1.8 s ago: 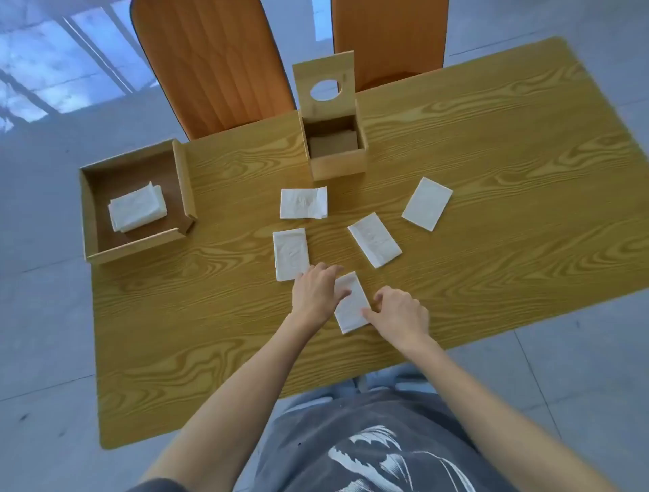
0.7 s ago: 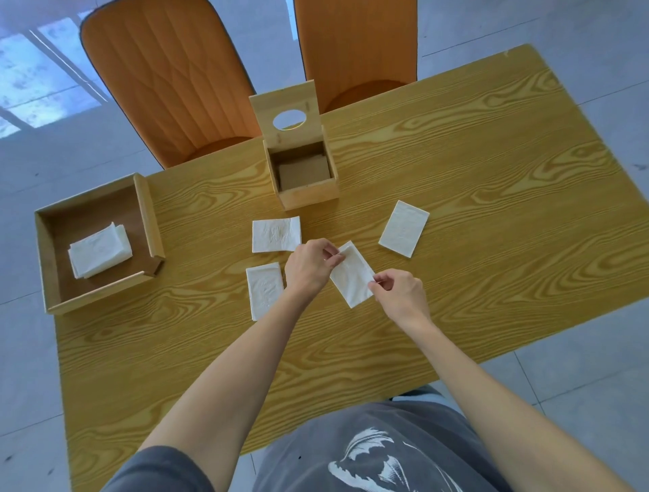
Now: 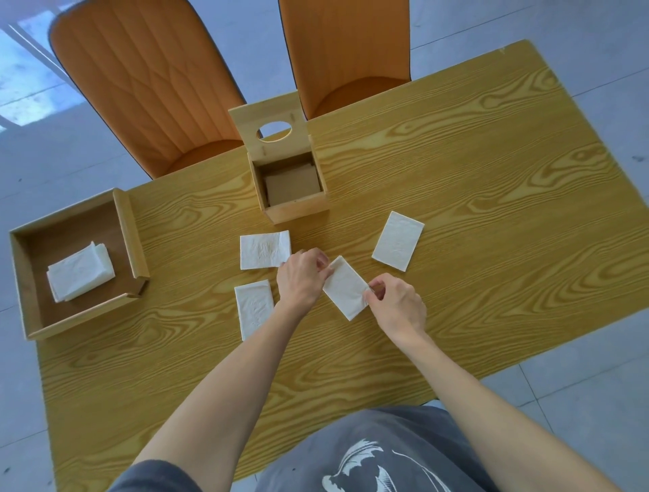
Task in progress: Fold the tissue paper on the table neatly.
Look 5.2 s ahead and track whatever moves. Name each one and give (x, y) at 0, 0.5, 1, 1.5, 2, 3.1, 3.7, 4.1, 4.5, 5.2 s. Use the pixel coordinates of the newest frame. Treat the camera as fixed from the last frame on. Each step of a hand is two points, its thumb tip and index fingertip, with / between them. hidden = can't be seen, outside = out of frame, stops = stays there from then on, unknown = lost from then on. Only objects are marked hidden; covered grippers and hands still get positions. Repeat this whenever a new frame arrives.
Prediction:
folded white tissue: (398, 240) (398, 240) (394, 243) (383, 246) (348, 292) (342, 286) hidden hidden hidden hidden
folded white tissue: (255, 308) (255, 308) (255, 308) (255, 308) (255, 308) (256, 310) (302, 292) (339, 286) (341, 285) (349, 295)
folded white tissue: (265, 250) (265, 250) (265, 250) (265, 250) (265, 250) (265, 250) (265, 250) (266, 250) (269, 249) (306, 256)
left hand: (333, 265)/(327, 262) (383, 251)/(372, 255) (389, 263)/(386, 266) (391, 270)/(392, 275) (325, 323)/(328, 326) (251, 311)/(239, 316) (290, 295)/(290, 297) (259, 258)/(241, 255) (264, 252)/(241, 253) (291, 252)/(294, 252)
right hand: (367, 288)/(372, 283) (411, 226)/(417, 215) (408, 224)/(412, 218) (387, 226)/(383, 224) (338, 275)/(332, 275) (263, 304)/(272, 308) (306, 282)/(311, 287) (344, 278)/(355, 286) (344, 280)/(356, 252) (323, 253)/(328, 240)

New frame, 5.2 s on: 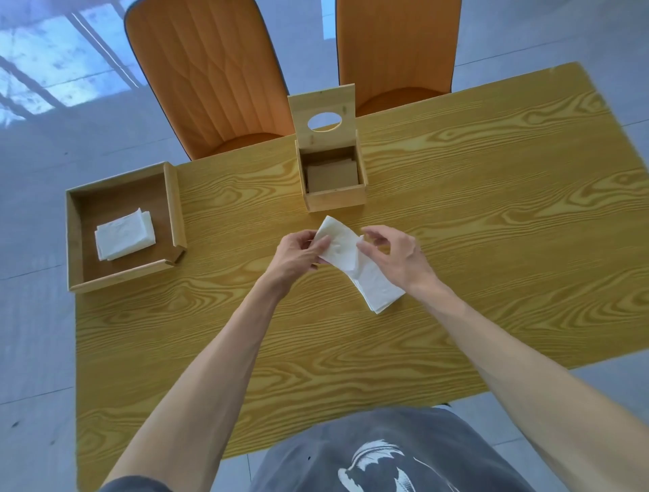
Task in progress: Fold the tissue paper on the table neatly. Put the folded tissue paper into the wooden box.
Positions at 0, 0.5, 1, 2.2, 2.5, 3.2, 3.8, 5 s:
folded white tissue: (339, 244) (378, 275) hidden hidden hidden hidden hidden hidden
stack of folded white tissues: hidden (381, 281) (376, 280) (363, 280) (358, 284) (359, 278) (334, 168) (331, 177)
left hand: (328, 237)/(329, 238) (372, 258)/(367, 258) (364, 259)/(358, 259) (351, 284)/(350, 272) (344, 294)/(342, 279) (343, 284)/(341, 275) (314, 169)/(302, 161) (305, 175)/(315, 177)
right hand: (360, 241)/(364, 231) (392, 267)/(396, 264) (387, 270)/(392, 267) (380, 286)/(374, 271) (377, 290)/(372, 275) (380, 282)/(382, 271) (362, 161)/(360, 173) (355, 168)/(348, 170)

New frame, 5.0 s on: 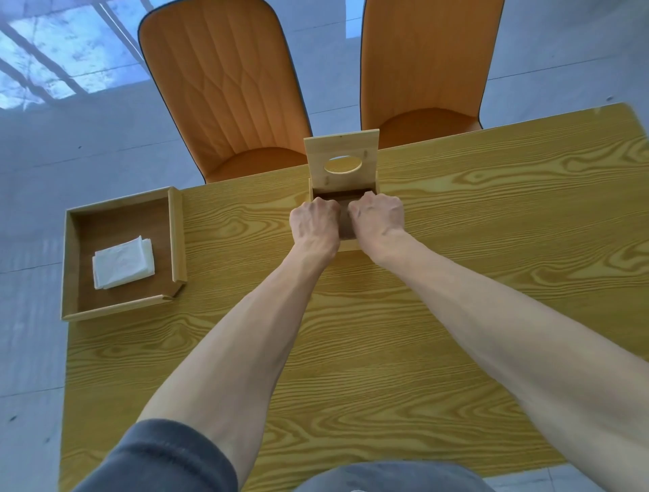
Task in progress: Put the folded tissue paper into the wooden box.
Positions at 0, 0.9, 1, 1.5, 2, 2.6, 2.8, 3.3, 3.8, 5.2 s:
stack of folded white tissues: (123, 263) (123, 263) (123, 263) (123, 263) (123, 263) (123, 262) (127, 262) (134, 270) (155, 240) (345, 213)
left hand: (317, 219)/(328, 220) (337, 221)/(328, 229) (327, 223)/(324, 217) (178, 261)/(157, 238) (66, 263)/(58, 261) (84, 257)/(86, 261) (88, 258)/(100, 264) (110, 271)/(117, 277) (111, 231)/(155, 245) (335, 212)/(318, 200)
right hand: (372, 215)/(364, 216) (353, 205)/(350, 208) (344, 200)/(344, 202) (209, 233)/(229, 206) (110, 255)/(135, 239) (143, 247)/(140, 257) (142, 250)/(143, 260) (138, 257)/(139, 260) (152, 229)/(155, 226) (367, 199)/(376, 191)

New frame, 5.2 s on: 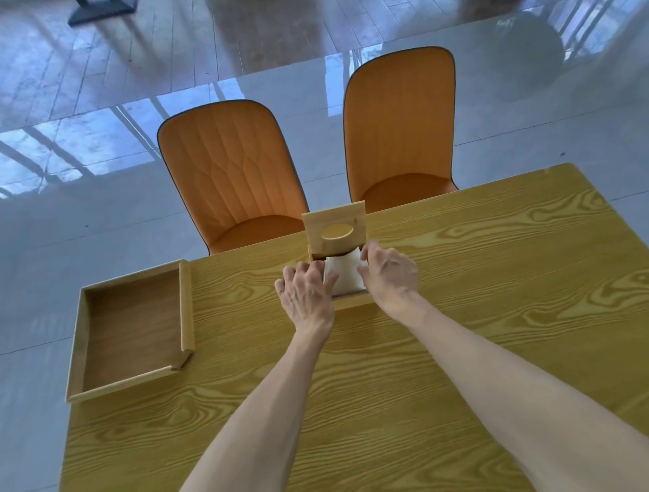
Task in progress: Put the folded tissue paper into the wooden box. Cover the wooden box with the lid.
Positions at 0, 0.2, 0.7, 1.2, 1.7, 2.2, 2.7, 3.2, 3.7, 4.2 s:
wooden box lid with oval hole: (337, 230) (337, 230) (337, 230) (337, 230) (341, 230) (336, 241) (346, 255) (346, 269) (346, 271) (341, 268)
left hand: (335, 273)/(319, 264) (330, 279)/(312, 265) (327, 282)/(296, 262) (315, 247)/(296, 243) (332, 220)/(320, 202) (309, 249)/(313, 224) (323, 277)/(331, 261) (333, 311)/(338, 292) (331, 308)/(335, 296) (322, 299)/(329, 293)
right hand: (362, 260)/(369, 252) (369, 264)/(366, 253) (367, 262)/(374, 278) (376, 233)/(373, 254) (353, 216)/(359, 192) (371, 237)/(360, 213) (380, 259)/(369, 248) (394, 296)/(374, 281) (390, 308)/(373, 287) (379, 307)/(369, 289)

